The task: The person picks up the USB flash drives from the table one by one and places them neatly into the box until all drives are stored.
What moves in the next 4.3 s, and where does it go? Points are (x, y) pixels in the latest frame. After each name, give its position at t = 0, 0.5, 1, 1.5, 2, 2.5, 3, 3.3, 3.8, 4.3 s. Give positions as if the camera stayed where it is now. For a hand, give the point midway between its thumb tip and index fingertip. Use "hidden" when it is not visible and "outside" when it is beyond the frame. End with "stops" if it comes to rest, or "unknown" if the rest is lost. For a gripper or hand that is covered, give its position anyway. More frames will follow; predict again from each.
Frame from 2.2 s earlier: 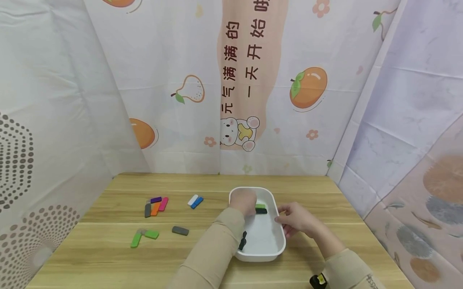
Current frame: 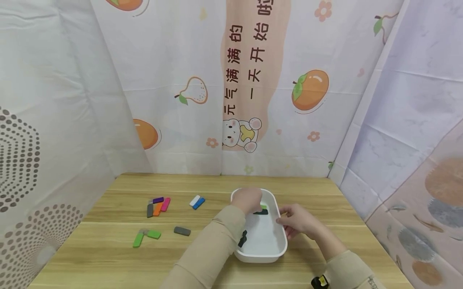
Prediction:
left hand: (256, 210) (261, 208) (268, 203) (261, 199) (245, 197) (231, 193) (214, 193) (204, 193) (188, 194) (188, 198)

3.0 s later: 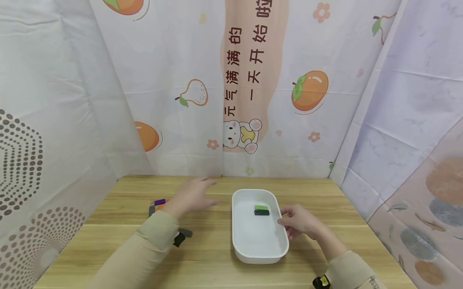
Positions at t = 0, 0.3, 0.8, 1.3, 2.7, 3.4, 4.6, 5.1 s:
left hand: (215, 194) (205, 194) (190, 195) (190, 199) (194, 212) (194, 214) (193, 214) (196, 209)

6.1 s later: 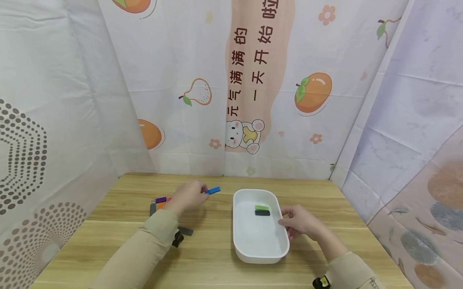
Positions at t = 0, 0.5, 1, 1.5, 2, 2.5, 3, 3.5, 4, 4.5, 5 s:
blue USB flash drive: (213, 190) (224, 189) (237, 190) (250, 191) (261, 193) (269, 193) (267, 199) (266, 207) (267, 213) stops
left hand: (205, 198) (214, 195) (228, 195) (242, 196) (253, 198) (260, 199) (259, 204) (258, 210) (256, 215) stops

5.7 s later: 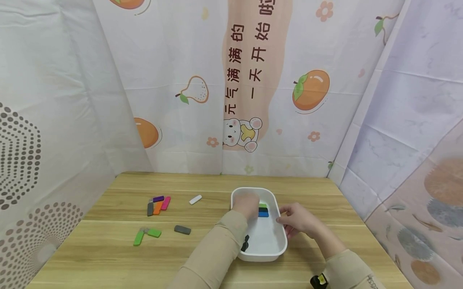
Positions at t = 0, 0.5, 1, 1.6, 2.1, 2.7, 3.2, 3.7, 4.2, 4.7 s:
left hand: (252, 213) (253, 213) (259, 211) (255, 201) (247, 195) (233, 194) (217, 202) (207, 210) (193, 214) (183, 222)

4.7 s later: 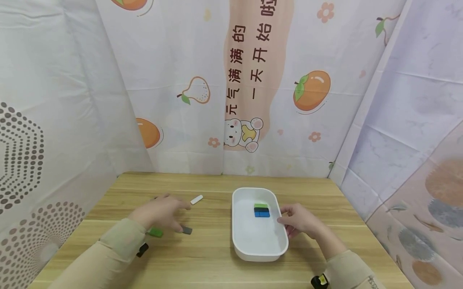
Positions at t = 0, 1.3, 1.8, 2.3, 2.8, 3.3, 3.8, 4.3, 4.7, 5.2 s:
gray USB flash drive: (186, 230) (186, 230) (184, 230) (184, 229) (184, 229) (185, 229) (185, 227) (189, 221) (193, 215) (199, 212)
left hand: (184, 222) (174, 234) (174, 236) (174, 235) (173, 236) (173, 234) (174, 231) (178, 226) (184, 222) (189, 218)

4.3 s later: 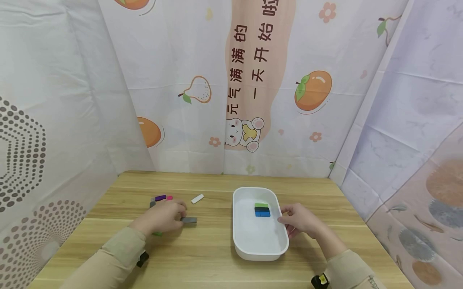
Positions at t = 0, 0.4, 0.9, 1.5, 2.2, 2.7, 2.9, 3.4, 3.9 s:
gray USB flash drive: (190, 220) (194, 214) (200, 211) (214, 207) (227, 202) (238, 200) (242, 198) (249, 195) (256, 195)
left hand: (179, 225) (185, 221) (190, 217) (204, 211) (218, 207) (228, 204) (232, 202) (240, 199) (247, 198)

